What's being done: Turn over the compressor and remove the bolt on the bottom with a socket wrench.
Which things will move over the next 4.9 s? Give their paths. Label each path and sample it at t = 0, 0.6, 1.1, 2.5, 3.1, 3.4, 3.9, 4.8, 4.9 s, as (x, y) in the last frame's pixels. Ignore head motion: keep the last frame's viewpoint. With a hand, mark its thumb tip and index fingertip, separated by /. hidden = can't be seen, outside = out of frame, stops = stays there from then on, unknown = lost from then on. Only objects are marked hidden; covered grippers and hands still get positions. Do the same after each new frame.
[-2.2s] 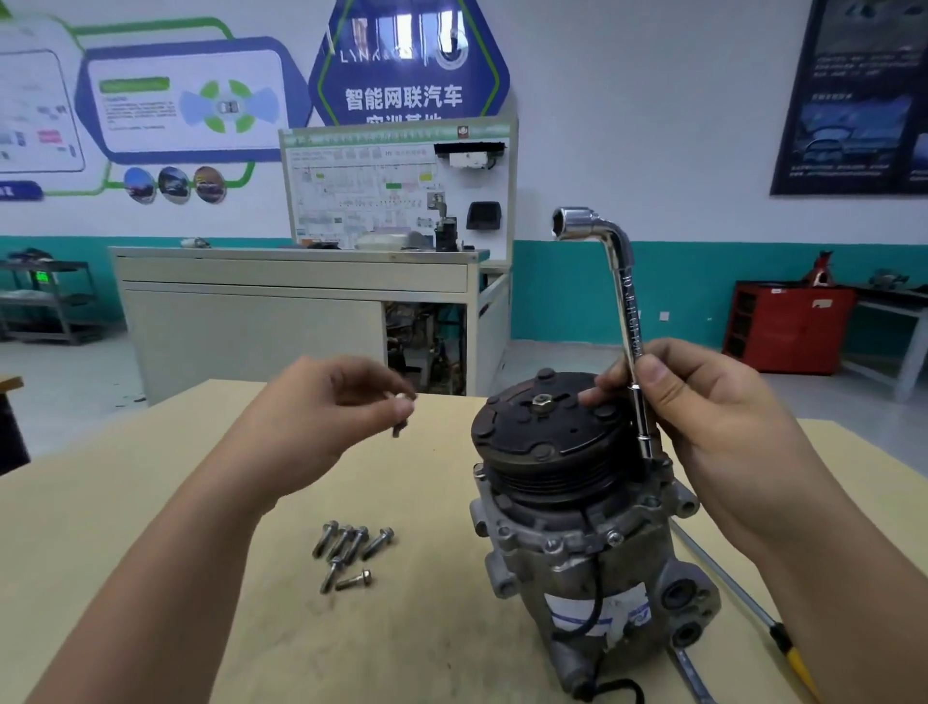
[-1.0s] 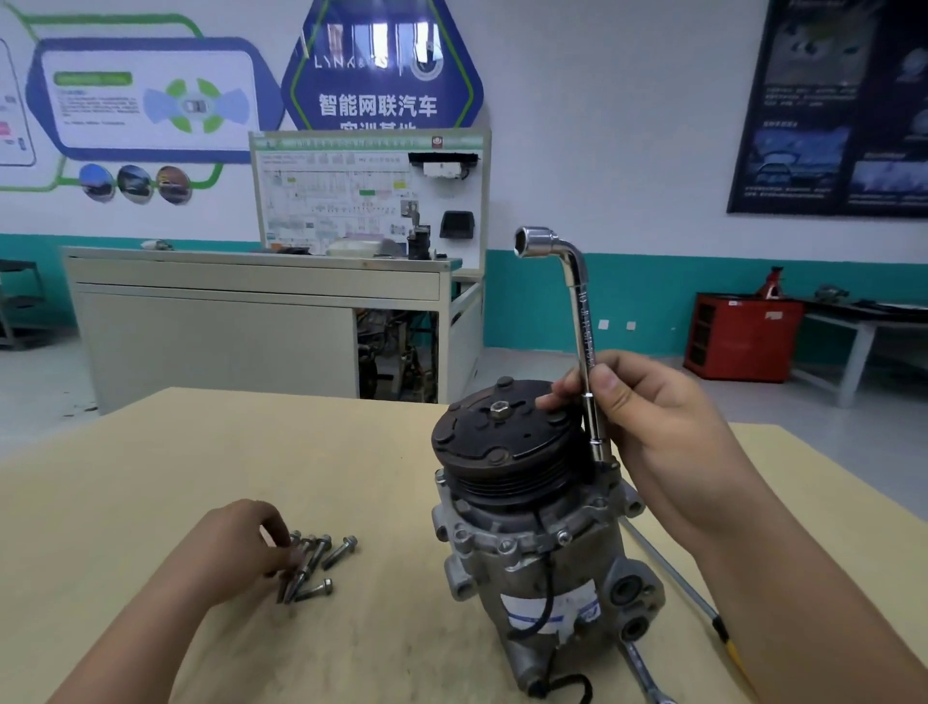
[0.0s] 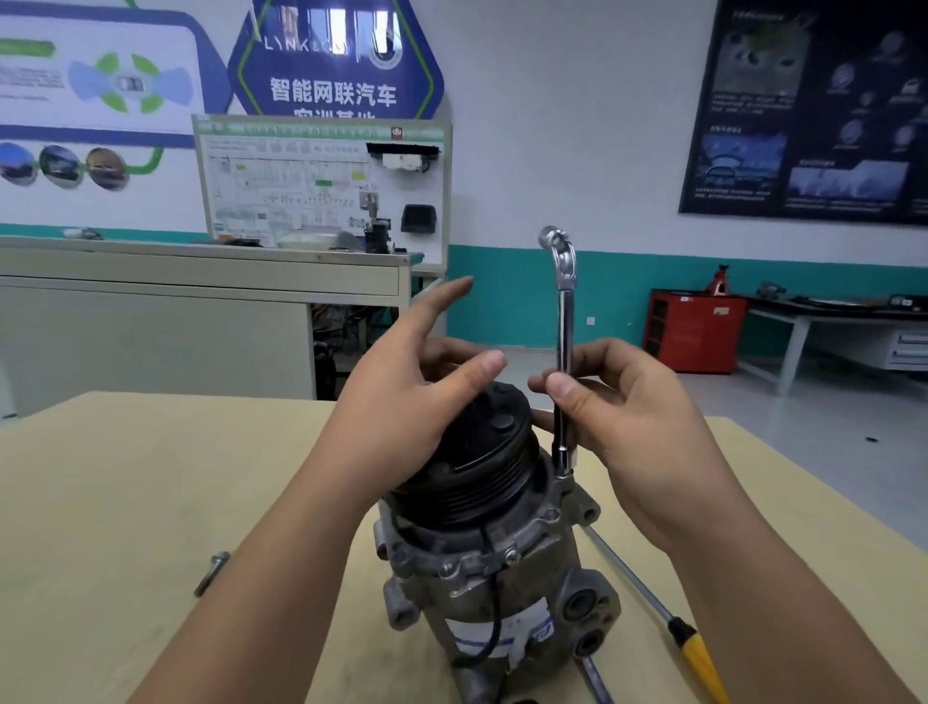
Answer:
L-shaped chrome socket wrench: (564, 337) (550, 344) (547, 344) (529, 353) (538, 352) (539, 360) (548, 379) stops
left hand: (514, 354)/(483, 274) (509, 379)/(532, 349) (559, 366)/(562, 333) (556, 197)/(555, 247) (556, 190)/(574, 242) (576, 163)/(571, 272) (590, 216)/(554, 274) (577, 219)/(542, 275) (573, 217)/(543, 273)
right hand: (541, 371)/(547, 373) (524, 383)/(549, 388) (519, 415)/(539, 402) (539, 506)/(513, 429) (563, 557)/(498, 421) stops

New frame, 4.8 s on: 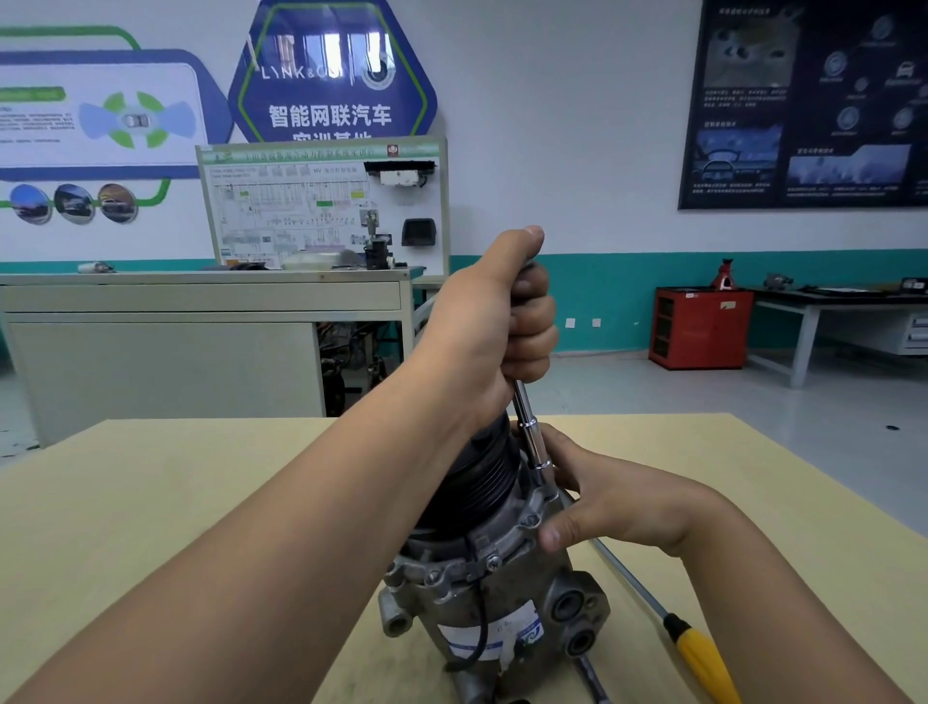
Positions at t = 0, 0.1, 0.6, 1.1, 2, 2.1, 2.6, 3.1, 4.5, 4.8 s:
L-shaped chrome socket wrench: (521, 393) (520, 394) (520, 394) (522, 395) (526, 408) (527, 407) (533, 435) (508, 390) (510, 370) (587, 295)
left hand: (539, 237)/(506, 291) (536, 235)/(507, 289) (533, 237)/(507, 287) (528, 250)/(504, 286) (513, 244)/(501, 282) (507, 241)/(499, 278) (486, 249)/(487, 300) (483, 243)/(509, 288) (515, 341)/(527, 344) (478, 303)/(537, 322)
right hand: (541, 552)/(488, 430) (541, 551)/(488, 429) (543, 549)/(489, 427) (541, 549)/(491, 427) (544, 550)/(489, 426) (546, 551)/(490, 428) (548, 551)/(489, 429) (539, 546)/(489, 425) (517, 432)/(503, 430) (573, 373)/(544, 364)

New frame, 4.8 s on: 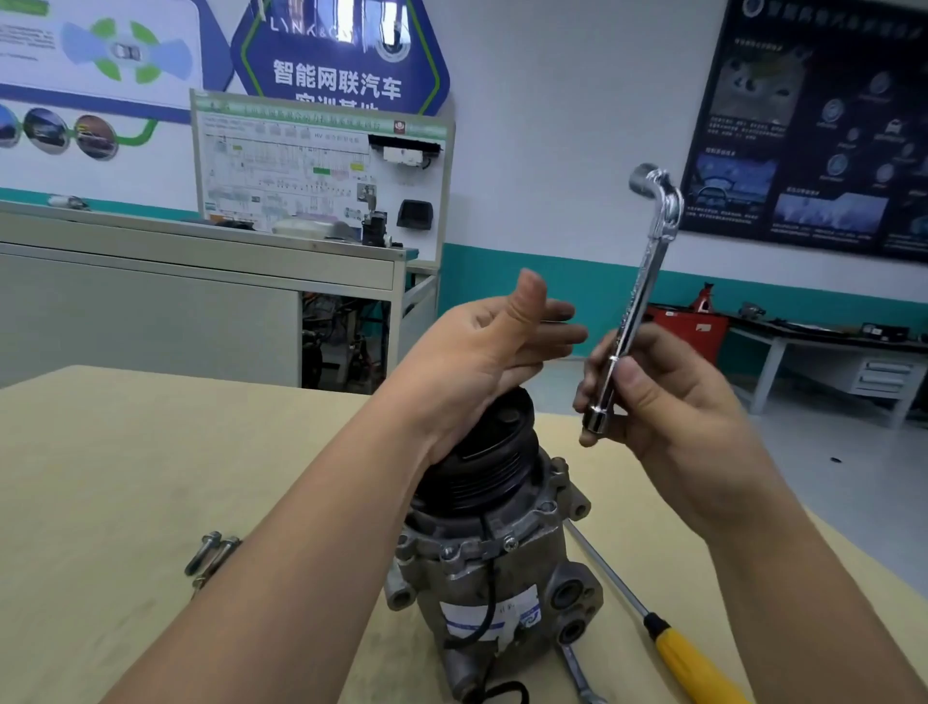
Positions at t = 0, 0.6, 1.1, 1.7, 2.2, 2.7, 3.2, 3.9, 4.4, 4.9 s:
L-shaped chrome socket wrench: (639, 293) (629, 440) (615, 440) (610, 439) (609, 445) (595, 447) (581, 436) (598, 441) (603, 436) (605, 437)
left hand: (544, 286)/(578, 315) (487, 363)/(501, 365) (479, 374)/(490, 382) (491, 363)/(490, 381) (484, 368)/(487, 377) (491, 362)/(491, 380) (498, 360)/(493, 380) (509, 361)/(500, 380) stops
right hand: (612, 369)/(586, 357) (655, 444)/(676, 482) (630, 434)/(651, 474) (625, 424)/(629, 455) (631, 443)/(649, 481) (646, 465)/(642, 482) (645, 445)/(623, 449) (627, 420)/(664, 461) (597, 423)/(670, 467) (602, 423)/(681, 464)

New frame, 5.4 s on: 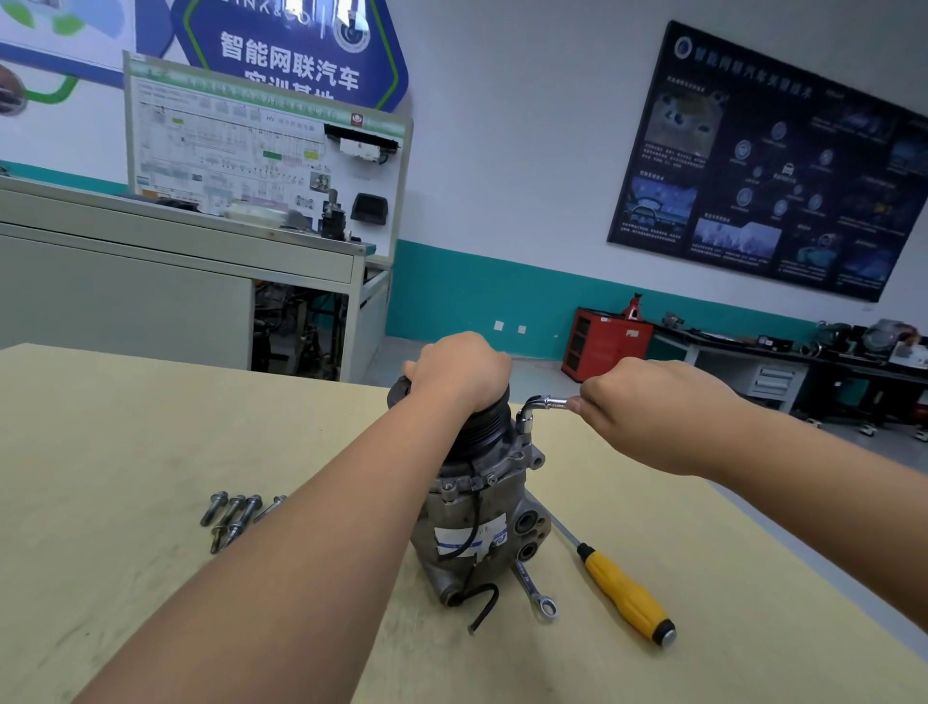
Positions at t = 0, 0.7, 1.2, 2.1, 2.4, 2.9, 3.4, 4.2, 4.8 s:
L-shaped chrome socket wrench: (558, 402) (559, 403) (564, 400) (561, 389) (557, 387) (551, 386) (556, 385) (604, 322) (517, 345)
right hand: (557, 391)/(601, 415) (558, 394)/(604, 417) (563, 393)/(586, 405) (561, 383)/(572, 392) (557, 378)/(568, 394) (550, 373)/(562, 392) (555, 374)/(568, 392) (595, 312)/(589, 343) (493, 337)/(503, 338)

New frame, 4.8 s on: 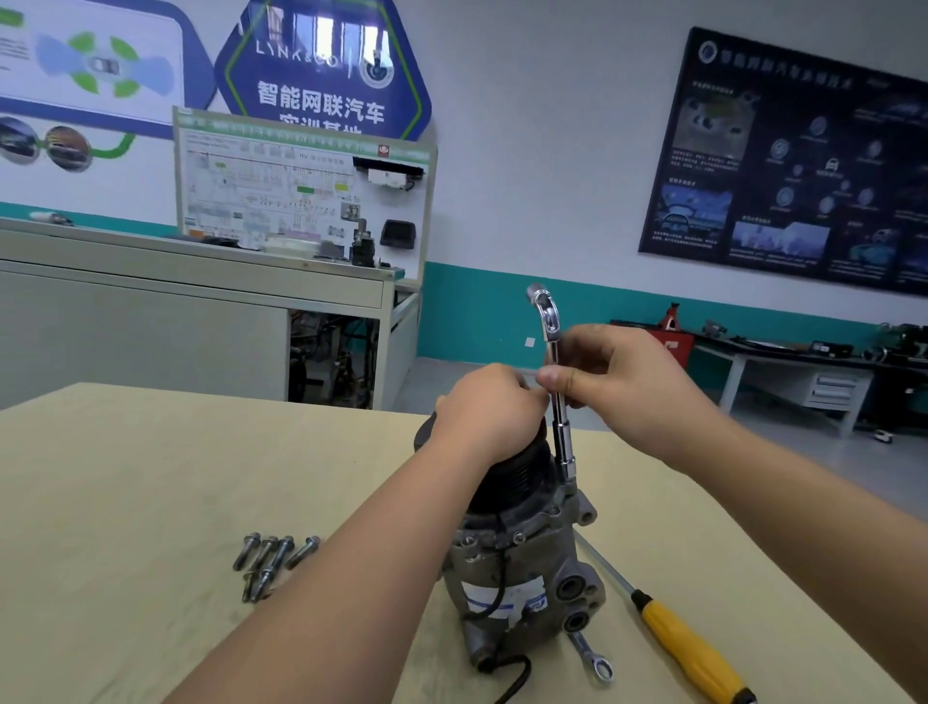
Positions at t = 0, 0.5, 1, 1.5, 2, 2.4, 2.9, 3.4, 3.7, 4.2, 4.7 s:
left hand: (538, 377)/(530, 407) (536, 373)/(548, 390) (521, 333)/(548, 391) (533, 313)/(573, 356) (558, 364)/(584, 353) (551, 362)/(573, 379) (557, 366)/(573, 377) (558, 395)/(575, 392) (555, 396)/(568, 396) (558, 395)/(562, 395) (572, 405)/(583, 393)
right hand: (529, 369)/(539, 369) (525, 368)/(542, 376) (537, 373)/(560, 382) (535, 372)/(541, 389) (541, 381)/(528, 389) (558, 407)/(546, 409) (560, 450)/(559, 435) (562, 441)/(539, 425) (560, 441)/(540, 429) (545, 463)/(559, 440) (556, 449)/(547, 441)

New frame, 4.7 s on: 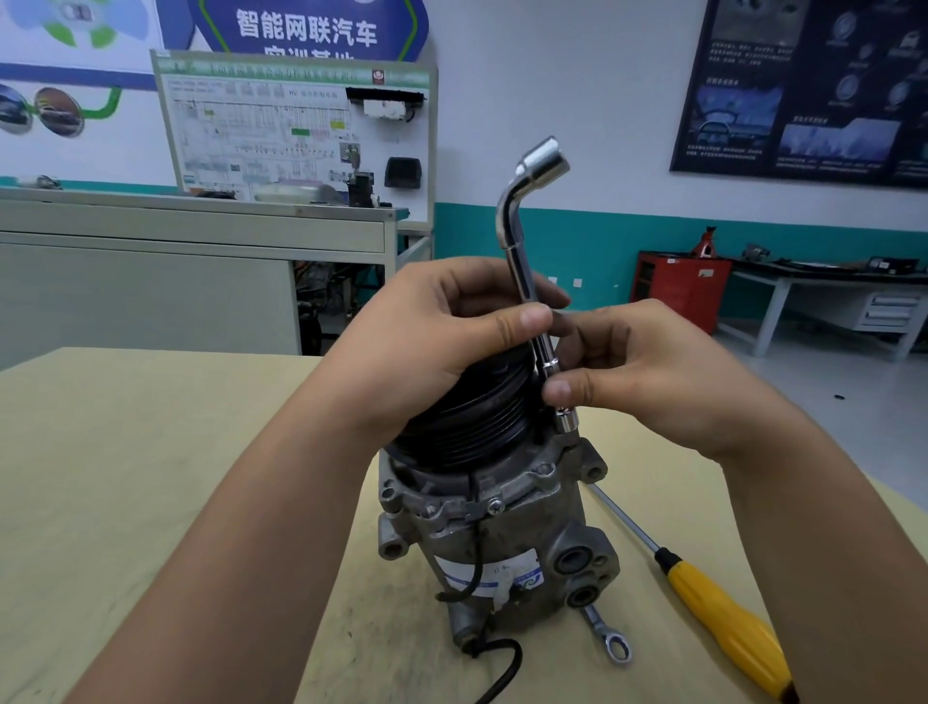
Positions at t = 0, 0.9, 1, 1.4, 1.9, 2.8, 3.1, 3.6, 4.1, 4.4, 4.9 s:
left hand: (559, 324)/(575, 305) (559, 329)/(539, 314) (560, 327)/(539, 314) (562, 317)/(574, 312) (560, 323)/(555, 326) (556, 324)/(575, 317) (545, 330)/(578, 317) (570, 338)/(574, 311) (579, 332)/(564, 318) (542, 322)/(580, 295) (536, 319)/(549, 310)
right hand: (539, 388)/(535, 378) (535, 381)/(547, 380) (525, 396)/(550, 388) (531, 383)/(534, 384) (540, 381)/(526, 386) (527, 384)/(529, 372) (533, 379)/(511, 362) (538, 401)/(539, 383) (520, 405)/(538, 380) (533, 398)/(531, 381) (535, 399)/(540, 391)

